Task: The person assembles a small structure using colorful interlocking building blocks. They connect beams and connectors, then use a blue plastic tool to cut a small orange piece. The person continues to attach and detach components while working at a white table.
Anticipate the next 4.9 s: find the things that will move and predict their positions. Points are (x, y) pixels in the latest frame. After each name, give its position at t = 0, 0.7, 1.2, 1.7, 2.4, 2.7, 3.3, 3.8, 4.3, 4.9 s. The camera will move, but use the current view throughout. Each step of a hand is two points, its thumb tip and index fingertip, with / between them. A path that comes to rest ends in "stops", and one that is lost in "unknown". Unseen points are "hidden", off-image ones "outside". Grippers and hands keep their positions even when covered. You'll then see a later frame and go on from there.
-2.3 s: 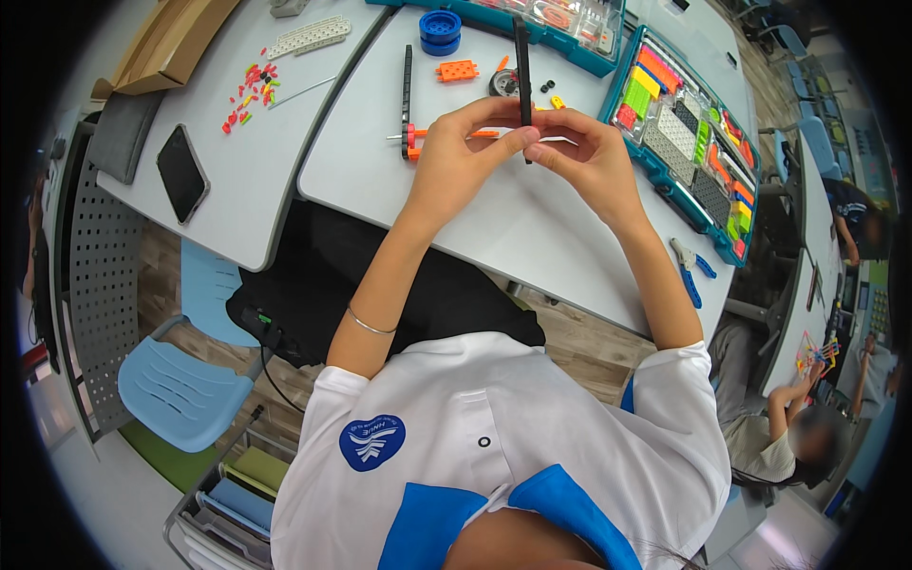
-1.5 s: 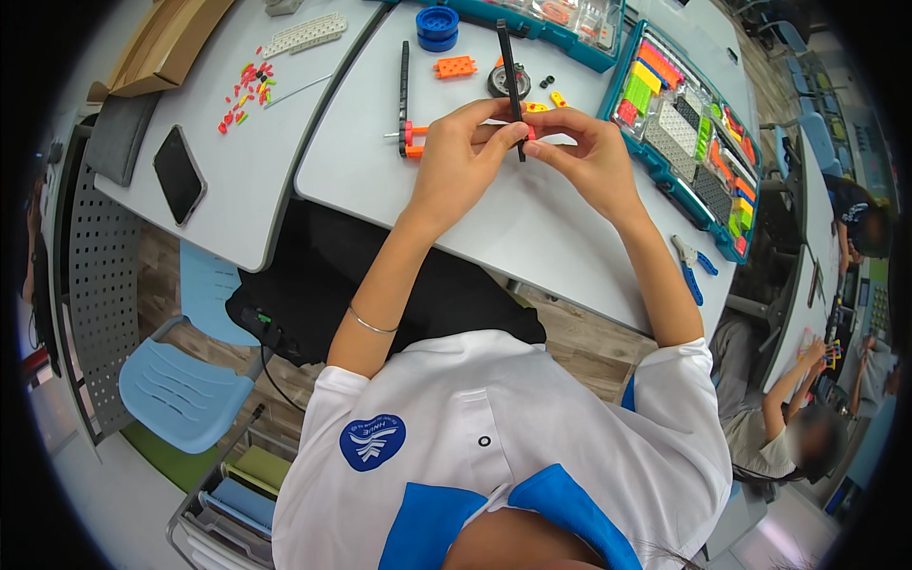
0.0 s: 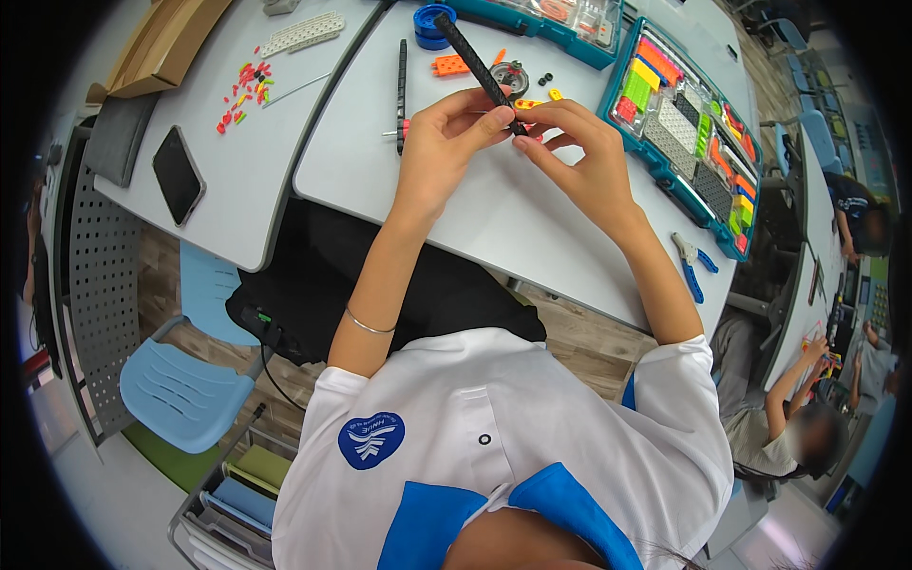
long black perforated plate: (480, 73) (487, 81) (434, 70) (467, 83) (501, 98) (460, 77) (479, 107) (466, 100) (481, 154) (474, 166)
long black perforated plate: (400, 95) (400, 95) (400, 95) (400, 95) (400, 95) (400, 95) (400, 95) (400, 95) (400, 95) (378, 97)
short metal axle: (527, 124) (557, 124) (544, 120) (531, 116) stops
small pink pin: hidden (516, 118) (468, 95) (491, 111) hidden hidden (485, 141) (479, 131) (497, 173) (494, 187)
left hand: (511, 113)/(509, 96) (514, 121)/(514, 104) (466, 96)/(471, 89) (484, 112)/(496, 95) (515, 139)/(524, 124) (480, 119)/(482, 104) (482, 138)/(501, 127) (474, 128)/(492, 119) (443, 153)/(449, 142) (402, 154)/(393, 114)
right hand: (522, 142)/(523, 113) (539, 131)/(535, 121) (550, 121)/(554, 114) (554, 120)/(554, 109) (530, 146)/(533, 135) (551, 129)/(557, 114) (539, 153)/(540, 126) (509, 177)/(501, 154) (530, 210)/(524, 189) (528, 218)/(518, 199)

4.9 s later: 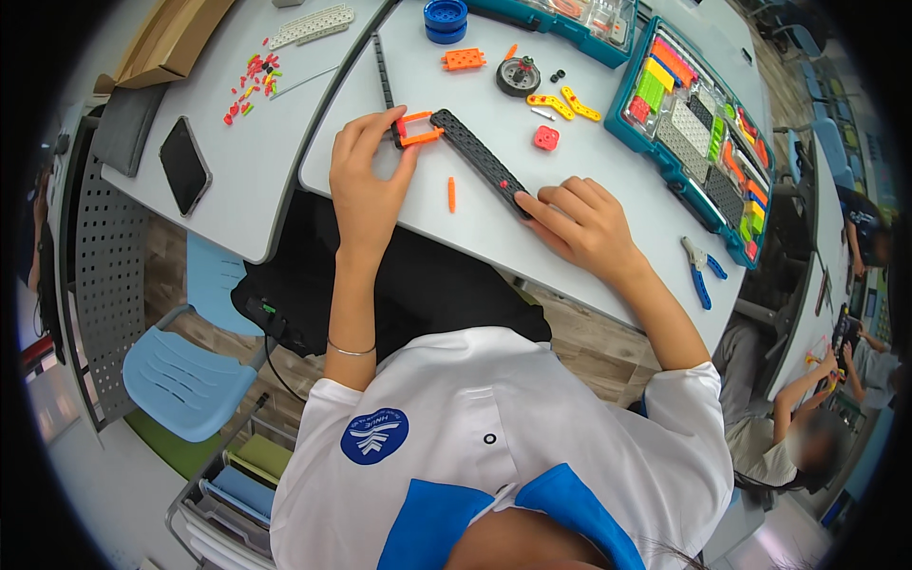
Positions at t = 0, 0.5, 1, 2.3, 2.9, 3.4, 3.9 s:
long black perforated plate: (483, 162) (484, 128) (479, 127) (465, 133) stops
long black perforated plate: (386, 90) (348, 91) (339, 91) (391, 78) (498, 103) (330, 101) (391, 112)
red square connector with metal axle: (402, 128) (374, 123) (363, 124) (409, 126) (496, 162) (375, 147) (449, 155)
orange perforated block: (420, 138) (399, 129) (388, 130) (436, 144) (510, 192) (407, 159) (481, 169)
short orange rod: (418, 117) (390, 107) (381, 108) (435, 111) (518, 160) (561, 124) (531, 126)
small pink pin: (503, 184) hidden hidden (490, 146) stops
left hand: (411, 148)/(402, 107) (393, 137)/(372, 105) (382, 138)/(360, 107) (432, 151)/(405, 108) (500, 181)/(489, 131) (403, 153)/(403, 133) (452, 158)/(445, 137)
right hand: (537, 217)/(527, 197) (492, 212)/(483, 167) (474, 207)/(461, 162) (503, 173)/(504, 148) (515, 166)/(510, 159) (563, 139)/(562, 133) (537, 135)/(539, 125)

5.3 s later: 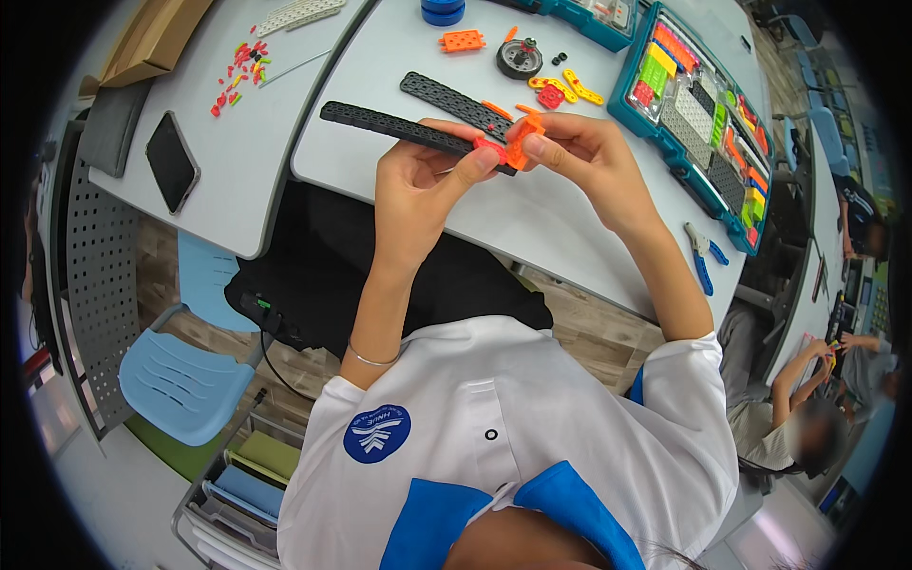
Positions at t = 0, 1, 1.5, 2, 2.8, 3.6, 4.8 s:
long black perforated plate: (416, 134) (412, 100) (465, 79) (430, 73) (405, 86) (519, 127) (520, 155)
red square connector with metal axle: (489, 151) (482, 141) (493, 159) (465, 115) (440, 124) hidden (498, 127)
orange perforated block: (523, 142) (513, 152) (513, 188) (554, 90) (536, 86) (491, 67) (491, 67)
left hand: (493, 154)/(480, 132) (464, 119)/(495, 140) (468, 121)/(493, 159) (434, 81)/(478, 122) (411, 95)/(457, 125) (490, 140)/(508, 171) (519, 135)/(478, 155)
right hand: (523, 145)/(507, 136) (507, 168)/(514, 141) (512, 188)/(521, 185) (554, 101)/(569, 97) (545, 103)/(552, 94) (521, 131)/(509, 111) (509, 150)/(494, 156)

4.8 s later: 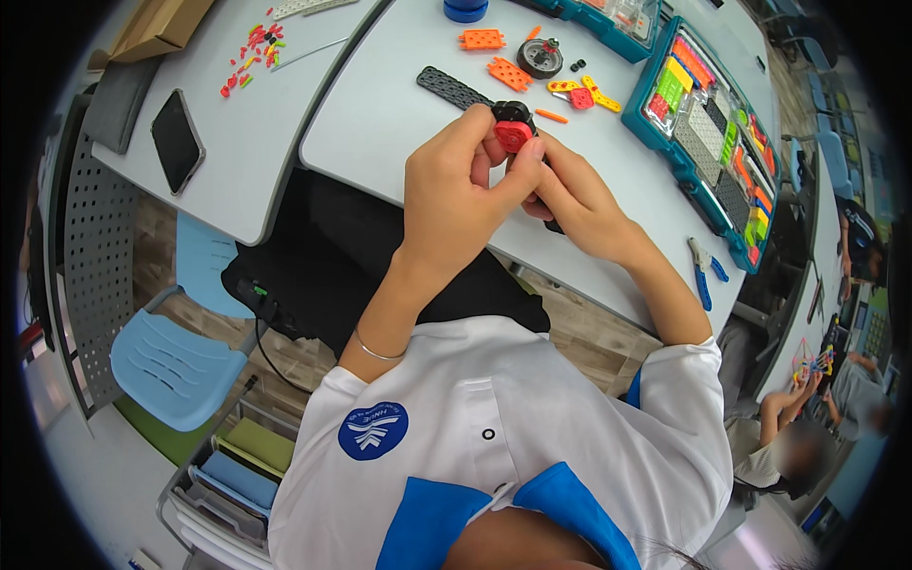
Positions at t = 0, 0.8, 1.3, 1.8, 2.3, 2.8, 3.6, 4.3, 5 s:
long black perforated plate: (470, 98) (470, 98) (470, 98) (470, 98) (470, 98) (470, 98) (483, 107) (486, 121) (566, 119)
long black perforated plate: (533, 165) (531, 166) (551, 141) (581, 123) (573, 136) (535, 135) (430, 139) (430, 147) (430, 147)
red square connector with metal axle: (513, 135) (510, 132) (488, 134) (465, 78) (467, 69) stops
blue-handled plastic pliers: (704, 268) (704, 268) (704, 268) (704, 268) (704, 268) (704, 268) (704, 268) (704, 268) (597, 210)
small pink pin: (506, 129) (506, 129) (506, 129) (506, 129) (506, 129) (502, 130) (498, 131) (532, 123) (578, 114)
left hand: (533, 145)/(491, 162) (524, 133)/(507, 154) (496, 125)/(486, 149) (475, 92)/(459, 74) (470, 84)/(455, 55) (482, 99)/(489, 105) (387, 97)/(377, 88) (465, 132)/(489, 101) (570, 125)/(558, 94)
right hand: (522, 159)/(506, 165) (513, 162)/(506, 162) (534, 133)/(534, 138) (563, 110)/(551, 132) (555, 112)/(537, 139) (543, 148)/(517, 164) (511, 157)/(527, 128) (691, 257)/(719, 237) (604, 207)/(591, 200)

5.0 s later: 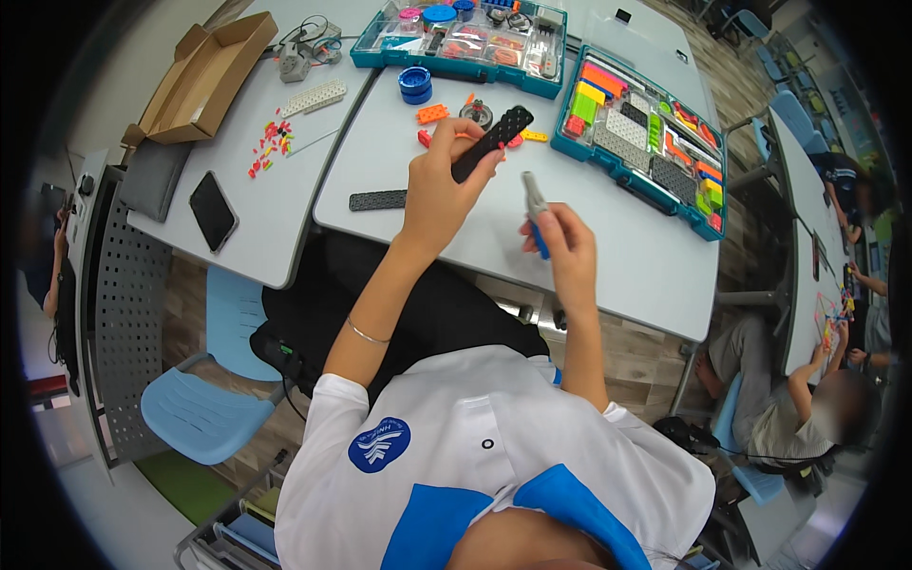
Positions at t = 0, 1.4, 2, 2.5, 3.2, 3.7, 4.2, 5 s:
long black perforated plate: (482, 148) (404, 166) stops
red square connector with metal axle: (425, 138) (425, 138) (425, 138) (425, 138) (425, 138) (465, 150) (473, 163) (413, 141)
blue-handled plastic pliers: (539, 215) (524, 180) (513, 183) (546, 175) (544, 178) (529, 183) (518, 188) (532, 191)
small pink pin: (502, 147) (490, 158) (476, 161) (477, 171) (479, 184) stops
small pink pin: hidden hidden hidden hidden hidden (473, 159) (481, 168) (491, 175)
left hand: (496, 156)/(482, 136) (408, 174)/(421, 169) (465, 161)/(470, 157) (482, 191)/(478, 182) (438, 163)/(432, 142) (464, 163)/(467, 135) (474, 178)/(483, 148) (413, 145)/(421, 131)
right hand: (546, 213)/(538, 213) (510, 189)/(537, 179) (497, 196)/(519, 174) (528, 188)/(550, 173) (527, 189)/(548, 173) (514, 198)/(532, 175) (506, 205)/(522, 179) (521, 203)/(541, 187)

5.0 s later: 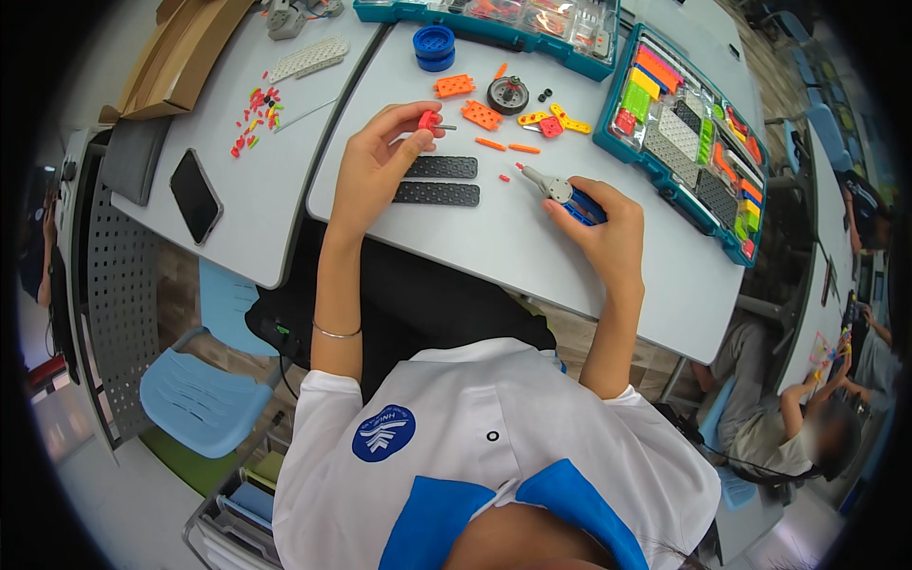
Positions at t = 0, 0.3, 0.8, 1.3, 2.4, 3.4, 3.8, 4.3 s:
red square connector with metal axle: (429, 124) (455, 159) hidden hidden (511, 154) (503, 162) (352, 100) (476, 161)
small pink pin: hidden hidden hidden hidden (513, 154) (509, 163) (548, 155) (515, 165)
left hand: (429, 129)/(439, 110) (464, 144)/(476, 149) (507, 172)/(511, 160) (488, 161)/(511, 133) (501, 162)/(527, 119) (500, 167)/(519, 162) (363, 100)/(390, 99) (513, 155)/(520, 165)
right hand: (551, 204)/(574, 185) (547, 205)/(571, 182) (541, 212)/(566, 183) (553, 203)/(575, 176) (533, 199)/(562, 168) (531, 214)/(548, 189) (563, 207)/(569, 197) (537, 213)/(562, 189)

